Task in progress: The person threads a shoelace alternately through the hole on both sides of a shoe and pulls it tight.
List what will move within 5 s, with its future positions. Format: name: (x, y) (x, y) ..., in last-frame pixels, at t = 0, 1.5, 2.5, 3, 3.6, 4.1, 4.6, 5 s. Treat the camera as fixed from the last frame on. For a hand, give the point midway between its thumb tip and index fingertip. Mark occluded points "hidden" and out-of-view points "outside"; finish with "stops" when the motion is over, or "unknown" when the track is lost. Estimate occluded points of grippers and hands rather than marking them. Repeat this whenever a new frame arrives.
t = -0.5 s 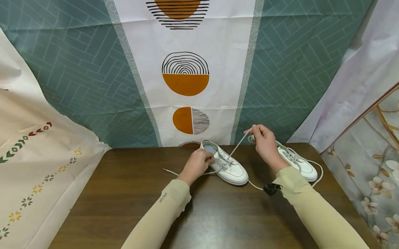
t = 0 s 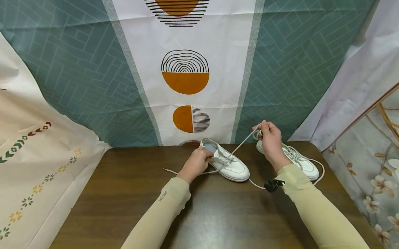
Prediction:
white shoelace: (231, 155) (224, 167) (224, 164) (224, 162) (225, 160) (226, 156) (236, 153) (245, 156)
left hand: (211, 160) (209, 184) (199, 173) (177, 146) (212, 149) (218, 148) (222, 161) (223, 166)
right hand: (258, 126) (225, 159) (233, 155) (233, 149) (221, 141) (225, 142) (250, 126) (238, 149)

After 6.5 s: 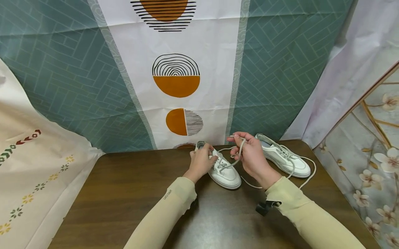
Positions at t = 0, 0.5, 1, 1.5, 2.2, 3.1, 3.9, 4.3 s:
white shoelace: (236, 159) (233, 159) (233, 156) (228, 163) (225, 161) (226, 161) (226, 161) (221, 158)
left hand: (213, 153) (213, 154) (213, 154) (214, 155) (216, 158) (218, 162) (219, 162) (208, 153)
right hand: (232, 136) (231, 127) (226, 147) (226, 162) (223, 161) (223, 162) (227, 168) (229, 171)

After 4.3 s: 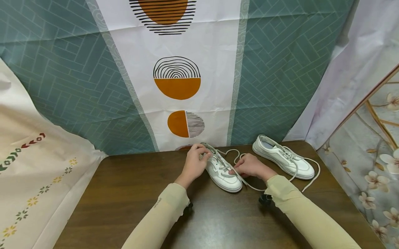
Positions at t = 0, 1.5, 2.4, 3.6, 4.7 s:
white shoelace: (223, 160) (220, 160) (219, 161) (213, 169) (220, 173)
left hand: (209, 155) (190, 149) (187, 147) (197, 155) (212, 168)
right hand: (231, 173) (232, 174) (231, 174) (213, 155) (215, 164)

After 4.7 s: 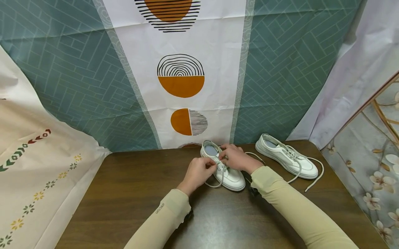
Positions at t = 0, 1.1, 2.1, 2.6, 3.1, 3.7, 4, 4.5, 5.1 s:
white shoelace: (223, 171) (223, 166) (226, 161) (228, 155) (228, 155) (223, 162) (212, 168) (225, 162) (228, 159)
white sneaker: (226, 173) (225, 170) (225, 170) (225, 169) (225, 169) (224, 165) (223, 171) (225, 170) (226, 171)
left hand: (215, 166) (211, 158) (211, 159) (211, 159) (211, 159) (208, 157) (207, 157) (208, 155) (218, 156)
right hand: (218, 162) (221, 149) (230, 156) (234, 143) (233, 144) (204, 183) (215, 168) (249, 159) (239, 147)

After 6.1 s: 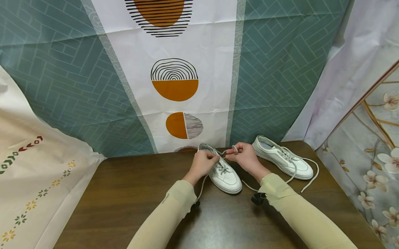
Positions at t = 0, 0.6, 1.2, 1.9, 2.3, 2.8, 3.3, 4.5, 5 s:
white shoelace: (223, 163) (223, 165) (222, 165) (222, 161) (217, 160) (217, 161) (216, 160) (207, 158) (207, 159)
left hand: (217, 158) (217, 159) (218, 163) (215, 158) (196, 146) (201, 162) (181, 145) (143, 137) (158, 135)
right hand: (228, 155) (225, 159) (224, 159) (225, 171) stops

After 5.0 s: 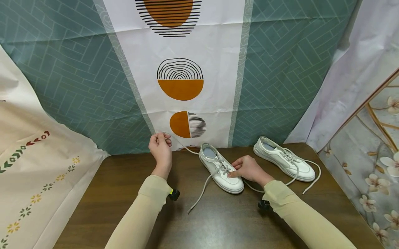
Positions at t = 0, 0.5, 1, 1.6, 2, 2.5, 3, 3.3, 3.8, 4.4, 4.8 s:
white shoelace: (210, 158) (216, 165) (218, 167) (219, 165) (231, 174) (226, 174) (223, 172) (223, 174) (223, 173) (224, 167) (222, 169)
left hand: (162, 133) (203, 148) (214, 145) (215, 144) (213, 154) (213, 161) (212, 163) (212, 163) (211, 166) (211, 165) (210, 163)
right hand: (229, 172) (229, 171) (216, 153) (220, 149) (239, 133) (225, 149) (215, 157) (214, 159) (213, 161) (233, 162) (233, 175)

